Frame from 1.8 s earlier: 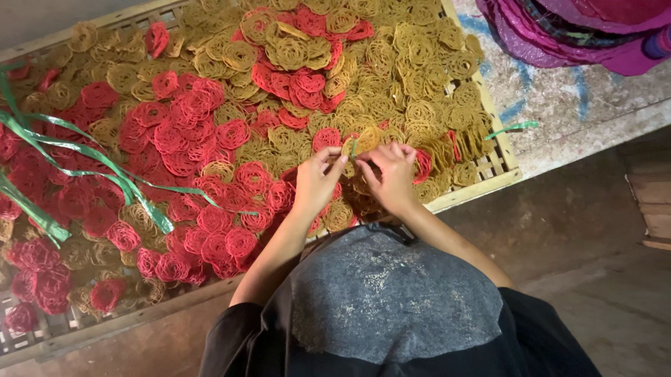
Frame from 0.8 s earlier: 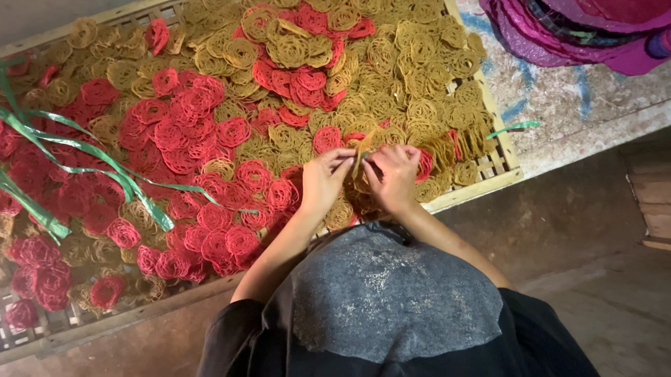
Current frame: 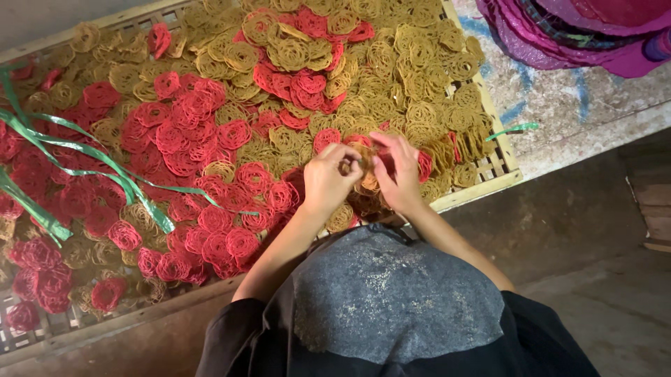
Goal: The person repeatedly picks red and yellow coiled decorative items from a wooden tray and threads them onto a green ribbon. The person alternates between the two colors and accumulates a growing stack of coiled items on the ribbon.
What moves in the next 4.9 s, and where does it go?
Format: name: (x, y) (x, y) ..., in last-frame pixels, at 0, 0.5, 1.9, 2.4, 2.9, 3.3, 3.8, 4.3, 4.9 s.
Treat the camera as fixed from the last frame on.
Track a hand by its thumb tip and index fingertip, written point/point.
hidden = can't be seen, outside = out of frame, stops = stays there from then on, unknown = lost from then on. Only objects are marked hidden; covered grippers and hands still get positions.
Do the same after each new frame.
yellow coil: hidden hidden (354, 150) (356, 156) (362, 173) (367, 180) stops
left hand: (357, 163)/(355, 158) (357, 175)/(366, 149) (349, 162)/(354, 142) (344, 170)/(356, 145) (355, 173)/(358, 166) (360, 176)/(362, 170) (364, 183)/(364, 178) (365, 184)/(365, 179) (357, 175)/(352, 167)
right hand: (373, 159)/(370, 141) (370, 168)/(367, 164) (360, 165)/(365, 162) (361, 168)/(363, 163) (366, 170)/(361, 158) (378, 174)/(374, 165) (374, 181)/(373, 171) (378, 185)/(377, 176) (379, 186)/(375, 177)

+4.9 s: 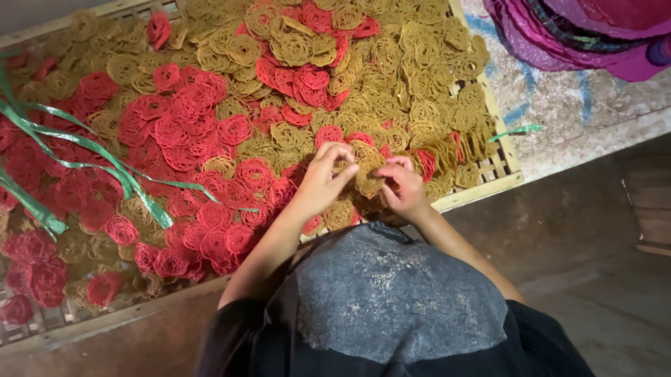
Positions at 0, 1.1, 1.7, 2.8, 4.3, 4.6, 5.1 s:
yellow coil: hidden (253, 26) (335, 116) (364, 175) hidden hidden hidden
yellow coil: hidden hidden hidden hidden (339, 134) (346, 143) (355, 151)
left hand: (358, 171)/(354, 162) (249, 40)/(254, 20) (327, 117)/(323, 105) (354, 167)/(353, 161) (326, 129)/(333, 112) (333, 142)/(344, 127) (347, 163)/(360, 135)
right hand: (380, 182)/(377, 173) (367, 162)/(364, 159) (371, 149)/(369, 147) (378, 171)/(375, 156) (364, 155)/(364, 154) (355, 156)/(358, 153) (360, 154)/(366, 153)

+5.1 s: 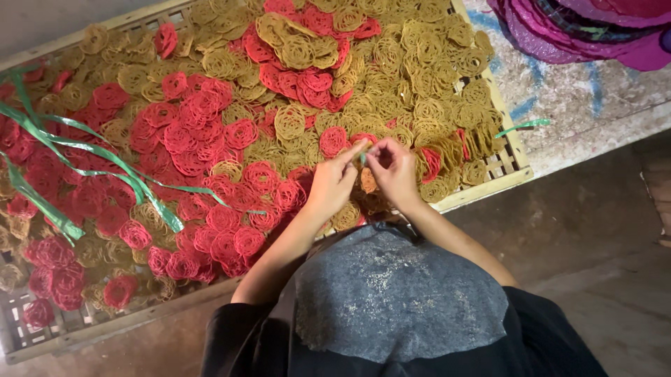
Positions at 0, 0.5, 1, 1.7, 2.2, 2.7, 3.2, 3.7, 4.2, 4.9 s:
yellow coil: (360, 153) (362, 155) (365, 172) hidden hidden hidden hidden hidden hidden hidden
red coil: hidden hidden hidden (288, 126) (349, 156) (356, 157) (363, 172) (360, 175) stops
left hand: (353, 166)/(364, 137) (353, 161)/(362, 146) (365, 162)/(362, 156) (273, 131)/(280, 124) (340, 160)/(348, 148) (344, 169)/(356, 151) (354, 169)/(358, 164) (357, 171)/(358, 168) (347, 158)/(349, 153) (277, 130)/(278, 115)
right hand: (365, 156)/(371, 155) (366, 160)/(368, 141) (374, 170)/(371, 159) (371, 164)/(370, 162) (359, 161)/(365, 157) (361, 161)/(366, 159) (365, 170)/(368, 161) (367, 175)/(371, 166) (364, 168)/(358, 161) (363, 166)/(363, 164)

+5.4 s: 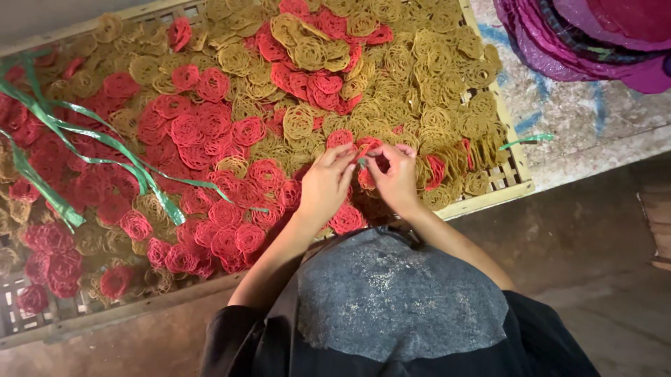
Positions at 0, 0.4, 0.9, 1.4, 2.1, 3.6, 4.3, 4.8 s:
red coil: (364, 150) (367, 159) (370, 165) (371, 174) (371, 180) (367, 181) hidden hidden
red coil: (212, 85) (212, 85) (212, 85) (212, 85) (212, 85) (204, 71) (359, 150) (358, 164)
left hand: (352, 165)/(354, 152) (351, 173)/(357, 163) (359, 169)/(361, 159) (362, 172)/(364, 166) (366, 174)/(367, 168) (212, 82)/(209, 73) (343, 160)/(346, 146) (346, 166)/(357, 155)
right hand: (366, 157)/(371, 156) (372, 158)/(377, 154) (377, 167)/(377, 149) (377, 173)/(374, 153) (385, 173)/(383, 164) (374, 169)/(370, 168) (364, 159)/(366, 157) (364, 168)/(363, 145)

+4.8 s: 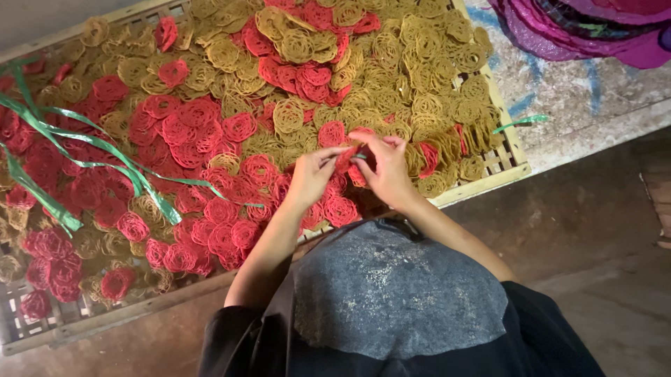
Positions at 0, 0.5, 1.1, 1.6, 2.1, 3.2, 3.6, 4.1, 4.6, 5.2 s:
green ribbon strung with coils: (439, 150) (444, 151) (441, 151) (441, 149) (414, 163) (456, 106) (444, 151) (431, 156) (432, 156) (439, 150)
red coil: (347, 156) (357, 172) (359, 171) (365, 174) (371, 169) (423, 94) (387, 166) (377, 165) (378, 169) hidden
left hand: (338, 160)/(348, 148) (352, 168)/(353, 164) (354, 170)/(356, 165) (357, 164)/(350, 155) (360, 167)/(363, 164) (386, 51)/(381, 58) (324, 153)/(324, 154) (324, 155)/(326, 157) (328, 161)/(328, 158) (337, 166)/(337, 161)
right hand: (355, 161)/(353, 138) (364, 172)/(362, 161) (368, 171)/(367, 161) (364, 169)/(362, 155) (454, 131)/(474, 120) (536, 108)/(536, 107) (545, 111)/(545, 112) (519, 123)/(521, 122) (523, 125)/(532, 113) (349, 182)/(357, 155)

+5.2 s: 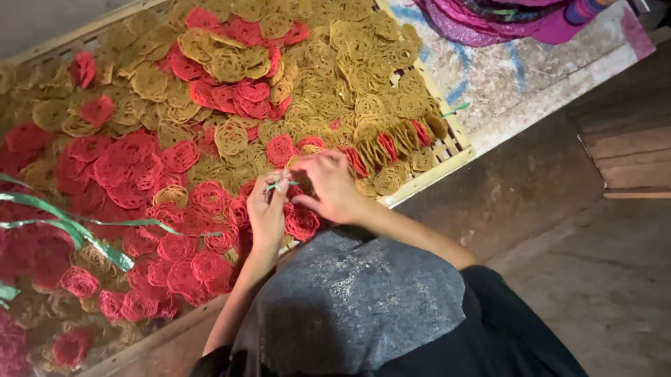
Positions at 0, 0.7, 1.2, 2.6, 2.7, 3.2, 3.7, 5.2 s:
green ribbon strung with coils: (380, 149) (375, 150) (379, 156) (376, 153) (376, 155) (371, 160) (373, 157) (367, 161)
yellow coil: hidden hidden hidden (257, 178) (265, 183) (271, 191) (278, 187) (292, 188)
left hand: (284, 182)/(283, 177) (282, 191)/(286, 190) (286, 191)/(293, 194) (252, 188)/(252, 165) (263, 195)/(260, 171) (274, 199)/(264, 172) (274, 195)/(278, 179) (244, 156)/(254, 146)
right hand: (297, 197)/(299, 169) (292, 190)/(290, 186) (292, 197)/(291, 192) (289, 184)/(292, 180) (287, 189)/(290, 185) (282, 196)/(285, 190) (284, 194)/(288, 187) (297, 169)/(295, 164)

